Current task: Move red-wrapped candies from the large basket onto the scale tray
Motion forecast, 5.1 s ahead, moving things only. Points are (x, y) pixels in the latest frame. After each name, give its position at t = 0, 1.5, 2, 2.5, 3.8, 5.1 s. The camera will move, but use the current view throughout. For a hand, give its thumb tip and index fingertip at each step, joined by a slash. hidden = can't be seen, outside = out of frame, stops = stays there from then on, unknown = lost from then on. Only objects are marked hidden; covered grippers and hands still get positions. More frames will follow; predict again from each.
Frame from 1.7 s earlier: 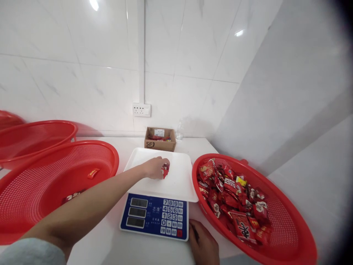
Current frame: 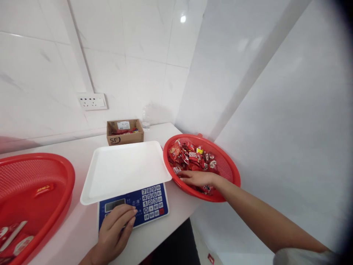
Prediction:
large red and yellow cartoon packet: hidden (171, 172) (120, 195) (127, 218) (131, 228) (131, 220)
small red candy with gold print: hidden hidden (147, 190) (142, 174) (134, 189) (118, 177)
dark red candy with white label: hidden hidden (154, 186) (144, 164) (141, 174) (145, 174)
left hand: (129, 216)/(136, 213) (134, 201)/(138, 191) (114, 192)/(118, 186) (117, 213)/(121, 205) (119, 211)/(134, 203) (121, 210)/(129, 203)
right hand: (180, 181)/(177, 172) (170, 172)/(169, 166) (147, 175)/(146, 179) (138, 159)/(141, 156) (135, 177)/(129, 176) (144, 176)/(140, 171)

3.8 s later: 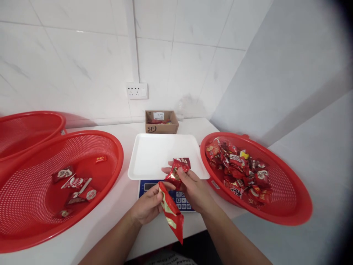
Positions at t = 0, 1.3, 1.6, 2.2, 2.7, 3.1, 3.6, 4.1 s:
large red and yellow cartoon packet: (172, 212) (171, 205) (171, 205) (174, 193) (177, 189) (180, 195) (185, 182) (191, 200)
small red candy with gold print: (173, 177) (159, 163) stops
dark red candy with white label: (183, 164) (181, 165) (182, 167) (176, 157) stops
left hand: (162, 193)/(172, 190) (163, 193)/(169, 189) (163, 192)/(169, 188) (167, 191)/(170, 182) (166, 192)/(171, 173) (170, 191)/(170, 175) (166, 186)/(170, 175) (165, 191)/(183, 186)
right hand: (179, 166)/(169, 163) (180, 167)/(176, 161) (178, 168)/(174, 168) (182, 165)/(183, 155) (189, 190)/(179, 189) (198, 188)/(187, 178) (202, 178)/(201, 189) (192, 187)/(194, 199)

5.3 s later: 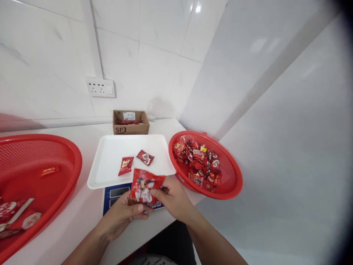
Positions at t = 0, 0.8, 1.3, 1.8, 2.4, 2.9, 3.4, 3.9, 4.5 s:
large red and yellow cartoon packet: (147, 188) (138, 146) stops
red packet with black character: (196, 180) (196, 180) (196, 180) (193, 177) (196, 157) (137, 200) (130, 198) (125, 200) (133, 194)
dark red candy with white label: hidden hidden hidden hidden hidden (156, 217) (151, 215) (145, 217) (155, 209)
left hand: (146, 206)/(148, 196) (147, 212)/(153, 198) (146, 208)/(152, 197) (147, 204)/(153, 196) (147, 204)/(154, 197) (143, 215)/(152, 190) (139, 207)/(146, 189) (136, 207)/(142, 192) (138, 192)/(138, 191)
right hand: (149, 187)/(145, 184) (204, 188)/(199, 170) (194, 184)/(194, 170) (199, 184)/(190, 172) (199, 160)/(197, 156) (149, 201)/(146, 205) (145, 197)/(142, 203) (142, 198)/(140, 206) (148, 196)/(149, 202)

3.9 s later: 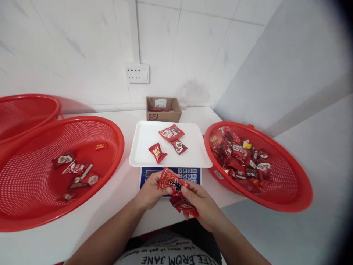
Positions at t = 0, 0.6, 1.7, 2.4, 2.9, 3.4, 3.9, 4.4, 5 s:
red packet with black character: (172, 183) (178, 180) (182, 192) (181, 184) (182, 180) (181, 179) (182, 183) (182, 184) (182, 187)
dark red candy with white label: (181, 202) (191, 197) (181, 204) (183, 197) (185, 194) (188, 196) (191, 195) (190, 200) (190, 202)
left hand: (174, 191)/(177, 178) (174, 177)/(173, 176) (177, 181)/(175, 184) (176, 180)/(174, 177) (183, 188)/(181, 177) (178, 183)/(180, 179) (175, 186)/(182, 178) (173, 185)/(182, 180) (174, 185)/(181, 186)
right hand: (179, 184)/(174, 191) (185, 183)/(184, 189) (174, 201)/(175, 193) (177, 185)/(180, 186) (182, 182)/(181, 182) (185, 187)/(182, 179) (187, 182)/(188, 186) (185, 183)/(191, 190) (185, 185)/(192, 193)

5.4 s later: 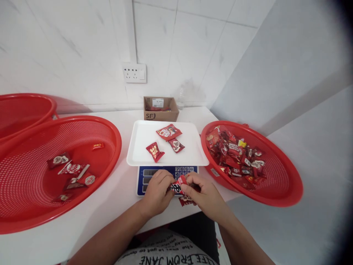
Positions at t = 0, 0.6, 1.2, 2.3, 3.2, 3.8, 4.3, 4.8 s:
red packet with black character: (178, 186) (177, 185) (177, 185) (193, 151) stops
dark red candy with white label: (186, 199) (186, 198) (191, 194) (178, 179) (174, 180) (173, 144) (166, 147) (166, 147)
red candy with round logo: hidden hidden hidden (182, 191) (189, 191) (188, 178) (183, 181) (179, 178)
left hand: (169, 186)/(177, 186) (169, 183)/(177, 176) (177, 180)/(175, 178) (181, 182)/(184, 178) (181, 190)/(174, 174) (171, 176)/(170, 170) (180, 183)/(174, 182) (172, 175)/(170, 181)
right hand: (181, 184)/(189, 192) (183, 183)/(190, 192) (190, 187)/(184, 189) (184, 175)/(178, 168) (182, 175)/(184, 186) (186, 161)/(175, 165) (188, 166)/(174, 158) (180, 183)/(174, 169)

